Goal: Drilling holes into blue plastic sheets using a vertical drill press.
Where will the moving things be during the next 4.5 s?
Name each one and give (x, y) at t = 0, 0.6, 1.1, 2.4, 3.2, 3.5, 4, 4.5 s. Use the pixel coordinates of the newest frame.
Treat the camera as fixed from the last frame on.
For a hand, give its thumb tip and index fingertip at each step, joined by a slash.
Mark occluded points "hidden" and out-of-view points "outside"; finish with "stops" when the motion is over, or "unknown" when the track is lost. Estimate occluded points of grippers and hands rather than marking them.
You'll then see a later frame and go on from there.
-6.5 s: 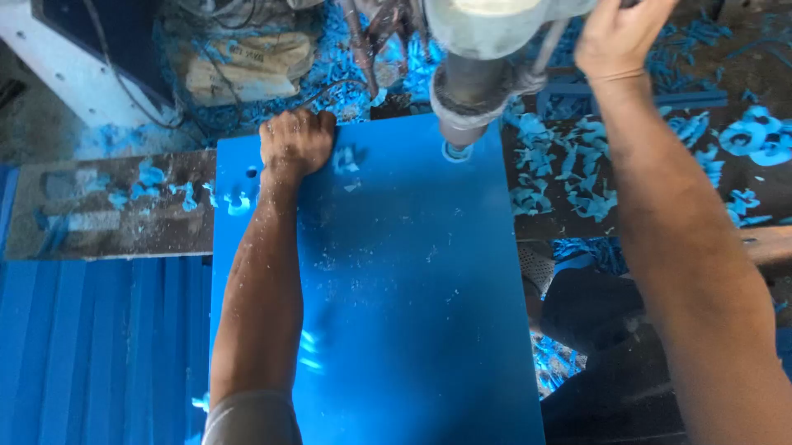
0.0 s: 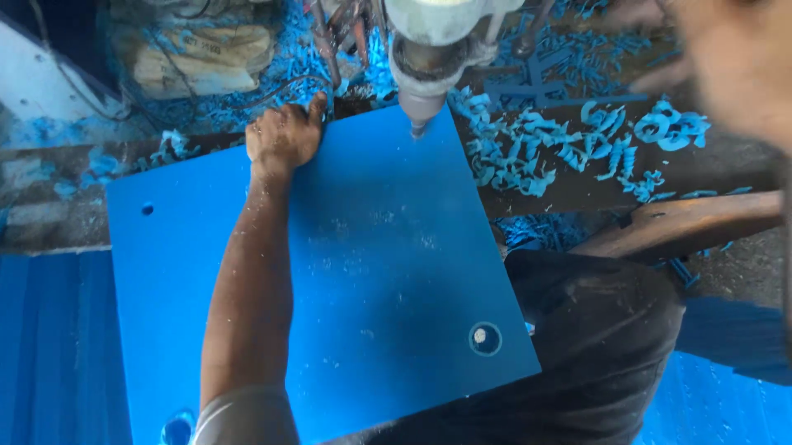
drill press feed handle: hidden hidden (586, 6) (575, 20) (573, 30) (559, 31) (558, 38) (559, 40)
left hand: (322, 99)/(290, 109) (304, 101)/(298, 107) (301, 101)/(288, 116) (295, 116)/(291, 114) (294, 113)/(288, 112) (294, 119)/(290, 115) (296, 106)/(272, 109) (299, 116)/(292, 118)
right hand: outside (572, 7)/(560, 23) (562, 8)/(568, 47) (552, 14)/(553, 45) (549, 19)/(549, 40) (538, 18)/(545, 37) (542, 24)/(549, 49) (540, 24)/(547, 49)

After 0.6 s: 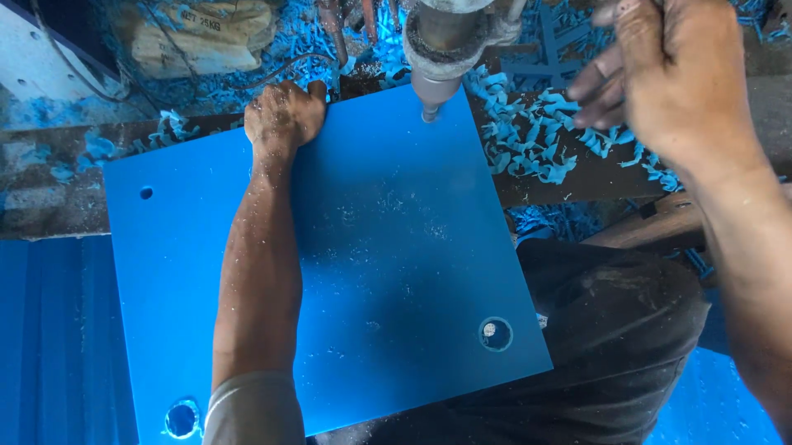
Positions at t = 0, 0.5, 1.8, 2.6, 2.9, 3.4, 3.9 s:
drill press feed handle: hidden outside (629, 14) (623, 25) (606, 26) (601, 33) (602, 34)
left hand: (312, 91)/(306, 96) (309, 90)/(295, 106) (302, 106)/(298, 103) (301, 102)/(295, 101) (301, 109)/(297, 105) (304, 94)/(279, 97) (307, 106)/(300, 107)
right hand: outside/(608, 16) outside/(614, 44) (597, 5)/(594, 40) (592, 10)/(589, 33) (579, 8)/(584, 30) (580, 13)/(586, 42) (578, 13)/(584, 41)

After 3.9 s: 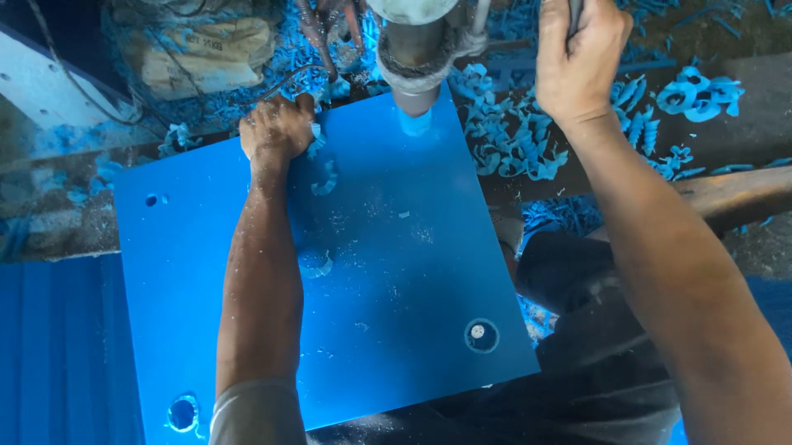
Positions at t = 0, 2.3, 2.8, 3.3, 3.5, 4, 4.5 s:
drill press feed handle: (574, 16) (561, 1) outside outside stops
curled blue plastic shaving: hidden hidden hidden hidden (418, 130) (449, 162) hidden
left hand: (302, 111)/(297, 113) (305, 102)/(287, 113) (304, 104)/(287, 117) (305, 101)/(286, 111) (301, 98)/(286, 108) stops
right hand: outside/(564, 25) outside unknown

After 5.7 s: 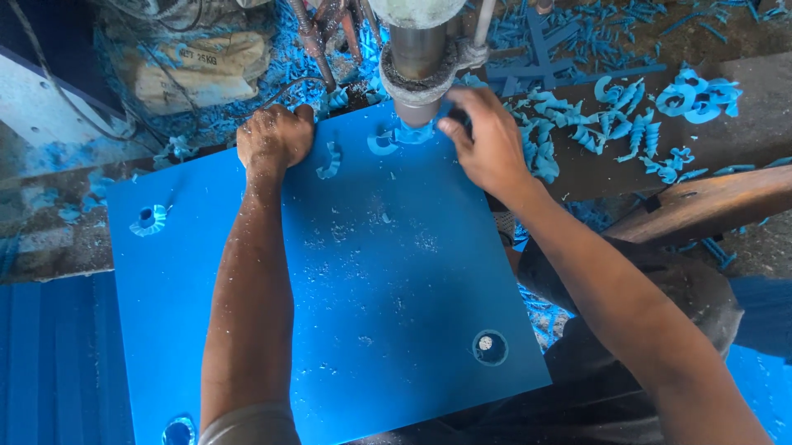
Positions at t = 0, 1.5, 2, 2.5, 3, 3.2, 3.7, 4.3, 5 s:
curled blue plastic shaving: hidden hidden (417, 129) (588, 48) hidden hidden hidden hidden hidden
curled blue plastic shaving: hidden hidden hidden hidden hidden hidden (419, 129) (673, 56) hidden
right hand: (440, 127)/(451, 98) (438, 124)/(446, 114) (436, 127)/(445, 119) (550, 86)/(537, 104) (438, 116)/(444, 101) (436, 119)/(440, 104) (437, 118)/(442, 114) (599, 82)/(580, 91) (438, 119)/(444, 110)

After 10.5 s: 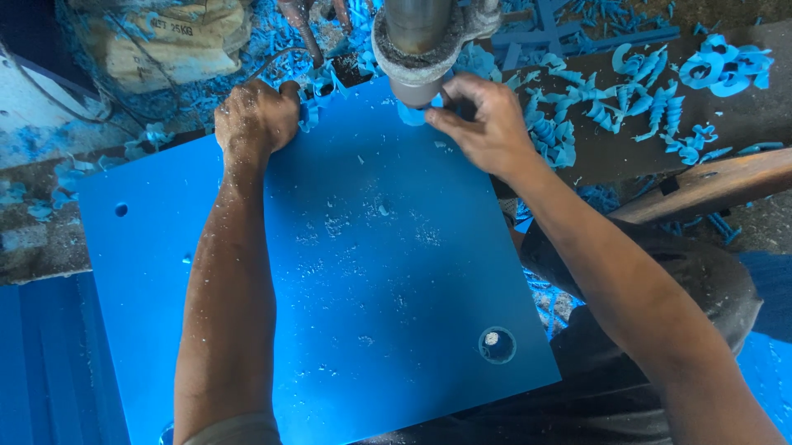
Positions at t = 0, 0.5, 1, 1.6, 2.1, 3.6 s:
blue plastic sheet with corner holes: (304, 282) (305, 277) (304, 279) (306, 280) (309, 282) (323, 388)
drill press feed handle: hidden hidden hidden (640, 35) (555, 3) hidden
curled blue plastic shaving: (418, 112) (660, 15) hidden hidden hidden hidden
curled blue plastic shaving: hidden (417, 113) (680, 30) hidden hidden hidden
left hand: (287, 80)/(263, 104) (288, 80)/(264, 99) (289, 81)/(264, 95) (284, 87)/(269, 103) (282, 91)/(266, 104) outside
right hand: (431, 117)/(439, 112) (451, 107)/(456, 96) (648, 74)/(629, 92) (640, 59)/(591, 75) (632, 16)/(583, 70) (654, 10)/(651, 58)

